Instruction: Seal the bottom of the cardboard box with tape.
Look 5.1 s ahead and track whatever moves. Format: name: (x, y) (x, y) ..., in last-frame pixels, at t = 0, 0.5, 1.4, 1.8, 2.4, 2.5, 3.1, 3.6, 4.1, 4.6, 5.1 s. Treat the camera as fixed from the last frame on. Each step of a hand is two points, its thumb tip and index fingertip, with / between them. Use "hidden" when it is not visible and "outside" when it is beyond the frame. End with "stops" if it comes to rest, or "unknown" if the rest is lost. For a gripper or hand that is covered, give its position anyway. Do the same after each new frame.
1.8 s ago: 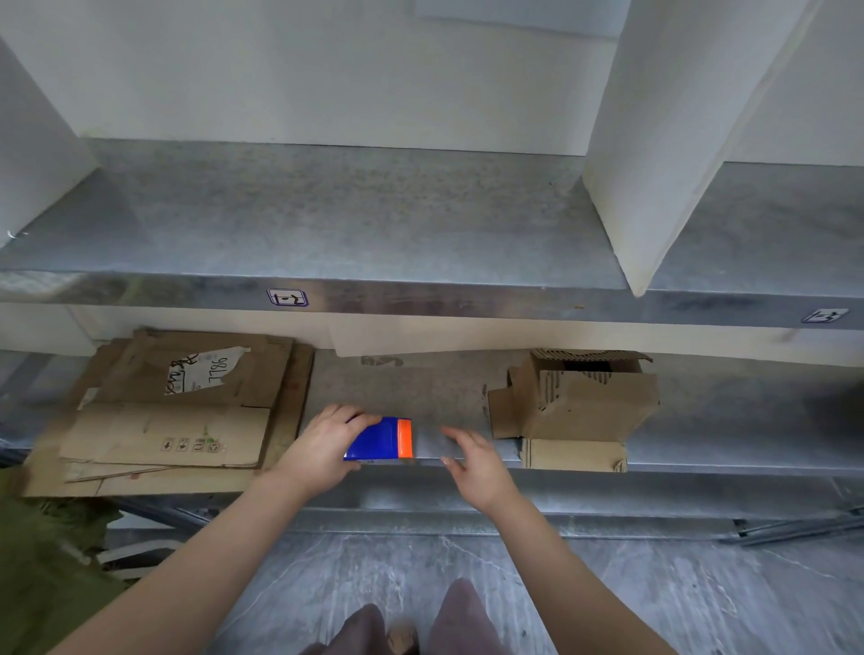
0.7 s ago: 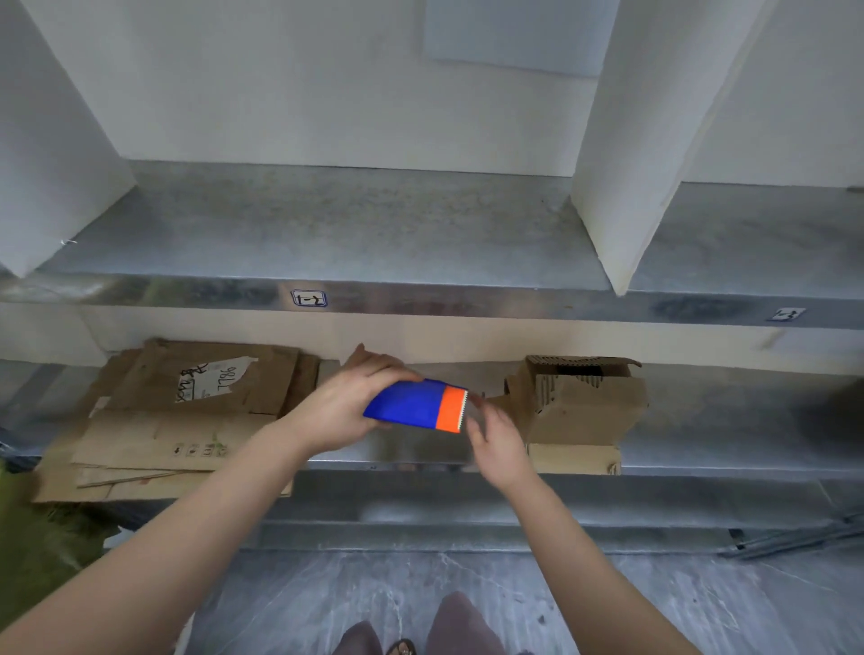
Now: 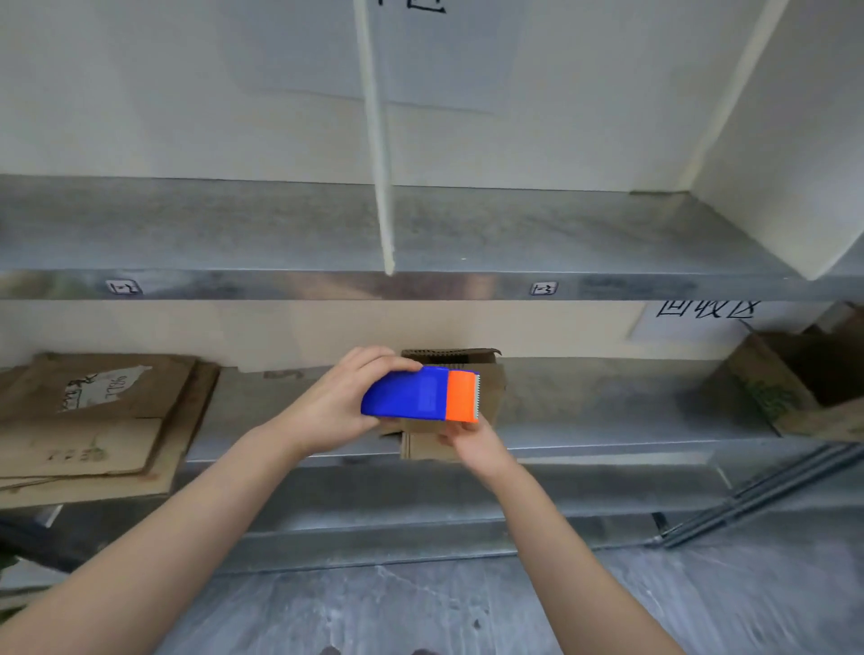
blue and orange tape dispenser: (409, 394) (506, 419) (434, 379) (417, 345) (417, 359) (418, 358) (424, 357) (419, 360) (346, 370) (331, 377) (351, 393)
small brown cardboard box: (459, 397) (459, 397) (459, 397) (459, 397) (459, 397) (459, 397) (459, 397) (456, 396) (447, 395) stops
left hand: (396, 415)/(416, 365) (473, 442)/(495, 383) (414, 411)/(430, 353) (402, 371)/(411, 321) (404, 374)/(415, 336) (406, 374)/(415, 336) (414, 377)/(418, 337) (410, 379)/(412, 340) (335, 391)/(347, 351) (323, 397)/(338, 359) (347, 413)/(351, 376)
right hand: (433, 412)/(427, 408) (488, 414)/(477, 404) (504, 380)/(505, 382) (538, 359)/(536, 360) (510, 368)/(511, 369) (508, 370)/(509, 371) (503, 383)/(496, 370) (470, 391)/(479, 352) (467, 395)/(480, 357) stops

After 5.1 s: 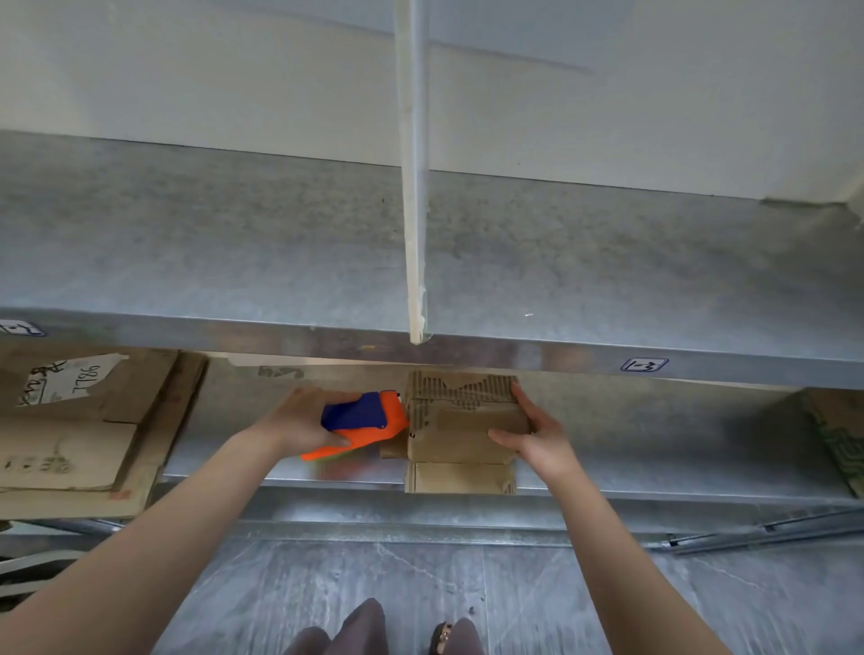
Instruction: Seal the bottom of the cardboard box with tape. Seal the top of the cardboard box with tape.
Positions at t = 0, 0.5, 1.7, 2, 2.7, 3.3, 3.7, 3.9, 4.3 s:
blue and orange tape dispenser: (355, 421) (329, 432) (310, 432) (310, 432) (310, 432) (310, 432) (310, 432) (319, 437) (302, 430)
left hand: (349, 439)/(357, 390) (324, 445)/(335, 402) (461, 433)/(459, 387) (446, 429)/(449, 394) (438, 447)/(433, 398) (454, 483)/(440, 428) (391, 457)/(383, 404) (331, 450)/(322, 398) (313, 449)/(309, 393)
right hand: (488, 435)/(510, 386) (488, 433)/(512, 384) (482, 425)/(487, 383) (486, 423)/(478, 391) (498, 413)/(502, 376) (467, 475)/(479, 419) (475, 447)/(483, 408) (414, 449)/(412, 412) (338, 453)/(351, 409)

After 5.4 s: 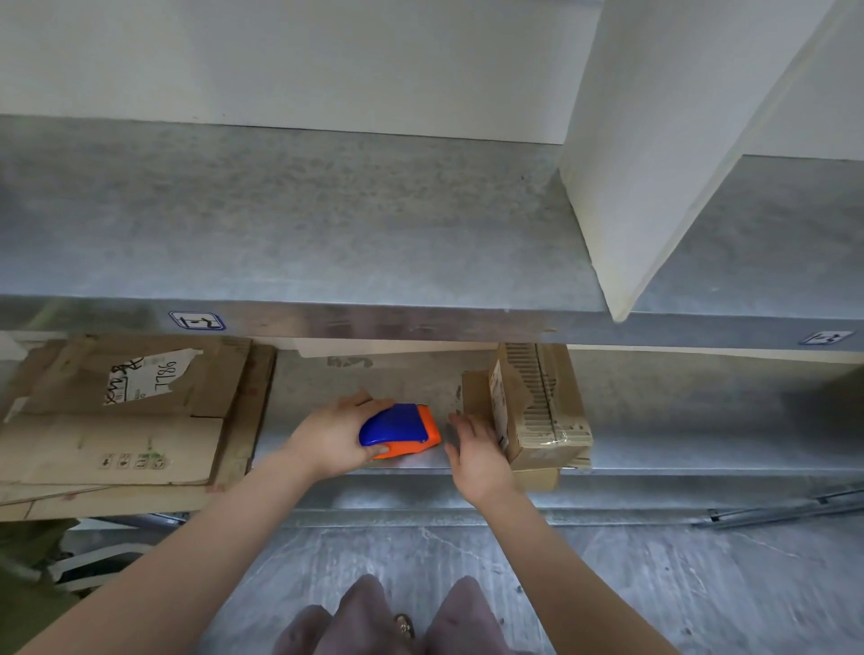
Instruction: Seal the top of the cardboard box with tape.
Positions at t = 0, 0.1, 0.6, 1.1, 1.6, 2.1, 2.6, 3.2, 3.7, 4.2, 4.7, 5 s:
blue and orange tape dispenser: (390, 429) (393, 428) (369, 422) (400, 413) (427, 443) (443, 442) (451, 438) (455, 438) (430, 427) (391, 417) (445, 424) (444, 423)
small brown cardboard box: (537, 408) (537, 408) (537, 408) (537, 408) (537, 408) (537, 408) (537, 408) (543, 407) (529, 397) stops
left hand: (389, 443)/(394, 394) (395, 443)/(401, 393) (360, 439)/(379, 389) (366, 418)/(409, 374) (406, 470)/(425, 403) (430, 470)/(436, 404) (433, 463)/(450, 399) (440, 461)/(454, 396) (417, 454)/(429, 389) (374, 442)/(392, 378) (437, 442)/(446, 388) (436, 434)/(444, 382)
right hand: (451, 436)/(455, 407) (452, 436)/(456, 406) (442, 428)/(444, 396) (483, 413)/(477, 406) (615, 442)/(615, 452) (603, 430)/(600, 433) (573, 425)/(580, 418) (559, 435)/(569, 398) (547, 417)/(557, 391) (538, 410)/(550, 385) stops

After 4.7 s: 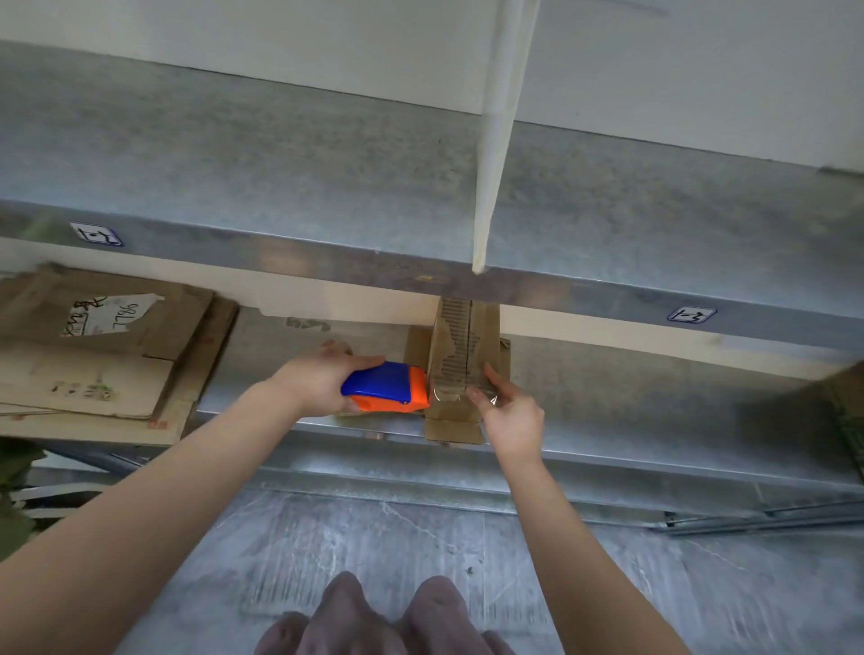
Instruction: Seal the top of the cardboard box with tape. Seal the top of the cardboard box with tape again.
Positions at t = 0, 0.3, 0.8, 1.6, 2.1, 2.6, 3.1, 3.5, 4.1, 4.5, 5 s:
blue and orange tape dispenser: (379, 386) (379, 385) (336, 385) (325, 384) stops
small brown cardboard box: (463, 367) (464, 365) (463, 368) (465, 364) (466, 366) (465, 370) (469, 370) (491, 379) (498, 401) (492, 405) (484, 390)
left hand: (368, 401)/(386, 353) (369, 395)/(387, 348) (324, 396)/(343, 355) (455, 420)/(459, 373) (444, 386)/(441, 357) (434, 389)/(449, 358) (450, 400)/(451, 369) (480, 422)/(481, 371) (474, 407)/(455, 352) (467, 446)/(461, 378) (484, 441)/(478, 388)
right hand: (469, 383)/(486, 363) (471, 383)/(486, 362) (471, 383)/(486, 362) (477, 411)/(482, 373) (478, 393)/(483, 378) (490, 396)/(482, 375) (489, 401)/(489, 386) (498, 404)/(527, 375) (550, 410)/(563, 390) (527, 394)/(534, 362) (486, 443)/(504, 392)

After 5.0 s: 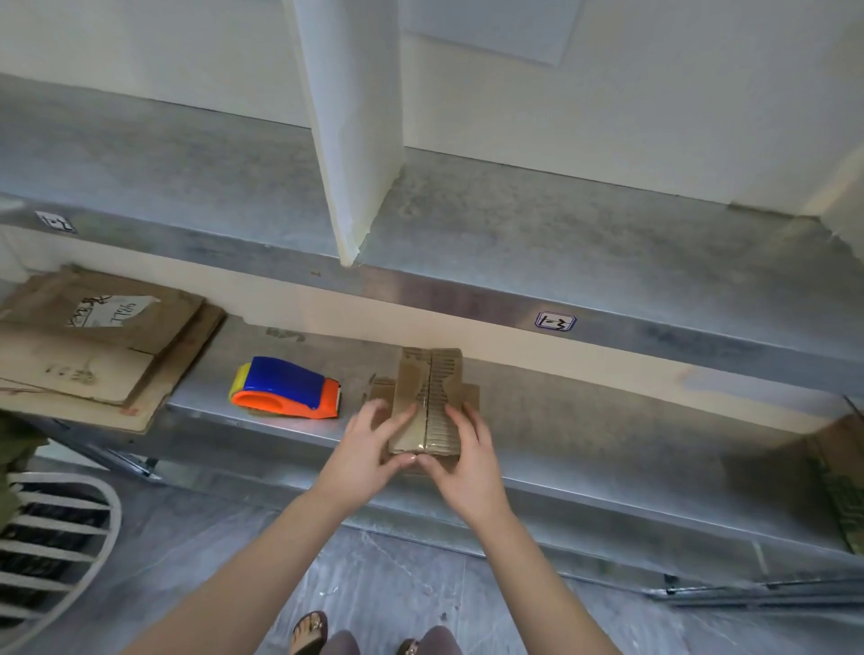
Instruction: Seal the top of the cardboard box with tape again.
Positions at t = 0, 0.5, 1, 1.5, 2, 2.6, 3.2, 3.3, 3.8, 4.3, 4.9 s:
blue and orange tape dispenser: (285, 388) (285, 388) (298, 392) (301, 392) (301, 399) (297, 413) (272, 403) (275, 401) (301, 393) (310, 403) (314, 409)
left hand: (416, 453)/(416, 400) (414, 426)/(414, 375) (294, 412)/(307, 372) (268, 397)/(287, 362) (272, 407)/(289, 370) (263, 427)/(282, 380) (220, 412)/(253, 370) (219, 409)/(252, 369) (244, 420)/(268, 367) (268, 436)/(289, 378) (289, 441)/(306, 384)
right hand: (417, 454)/(444, 406) (426, 426)/(448, 387) (313, 418)/(324, 384) (316, 434)/(340, 401) (324, 427)/(350, 395) (337, 429)/(351, 402) (332, 410)/(344, 384) (334, 413)/(336, 384) (368, 405)/(362, 417) (483, 429)/(480, 436) (467, 430)/(465, 438)

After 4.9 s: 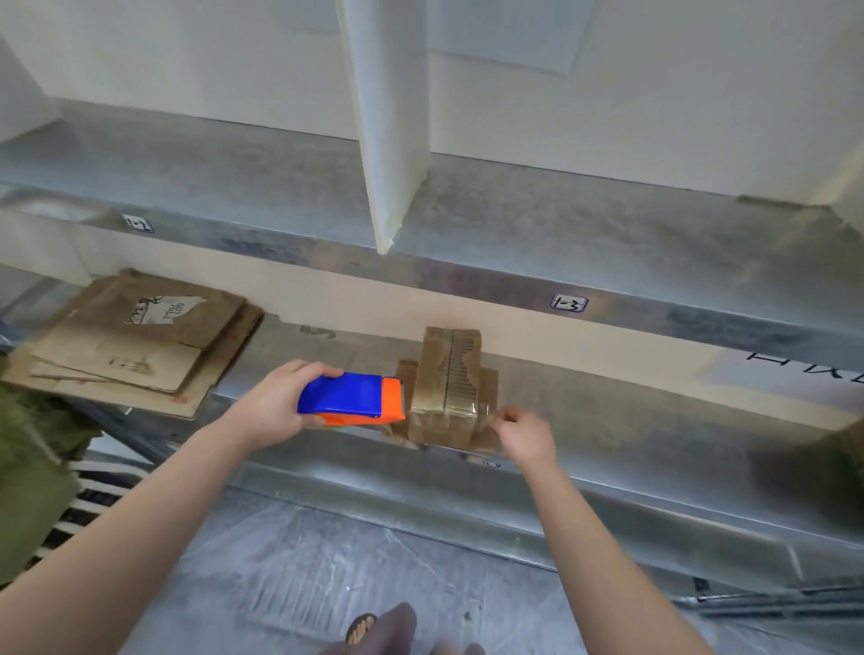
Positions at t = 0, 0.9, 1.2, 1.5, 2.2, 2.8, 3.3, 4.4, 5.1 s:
blue and orange tape dispenser: (346, 398) (356, 387) (347, 387) (334, 392) (328, 392) (354, 391) (339, 408) (329, 389) (329, 389)
left hand: (325, 423)/(340, 372) (335, 401)/(356, 360) (325, 404)/(345, 361) (309, 407)/(333, 367) (313, 420)/(328, 371) (330, 409)/(360, 364) (326, 423)/(345, 378) (411, 422)/(420, 381) (423, 412)/(433, 400)
right hand: (488, 418)/(487, 425) (462, 405)/(473, 390) (462, 405)/(469, 389) (460, 405)/(467, 390) (460, 404)/(467, 387) (459, 403)/(466, 386) (461, 404)/(468, 388) (465, 419)/(473, 390) (454, 413)/(454, 397)

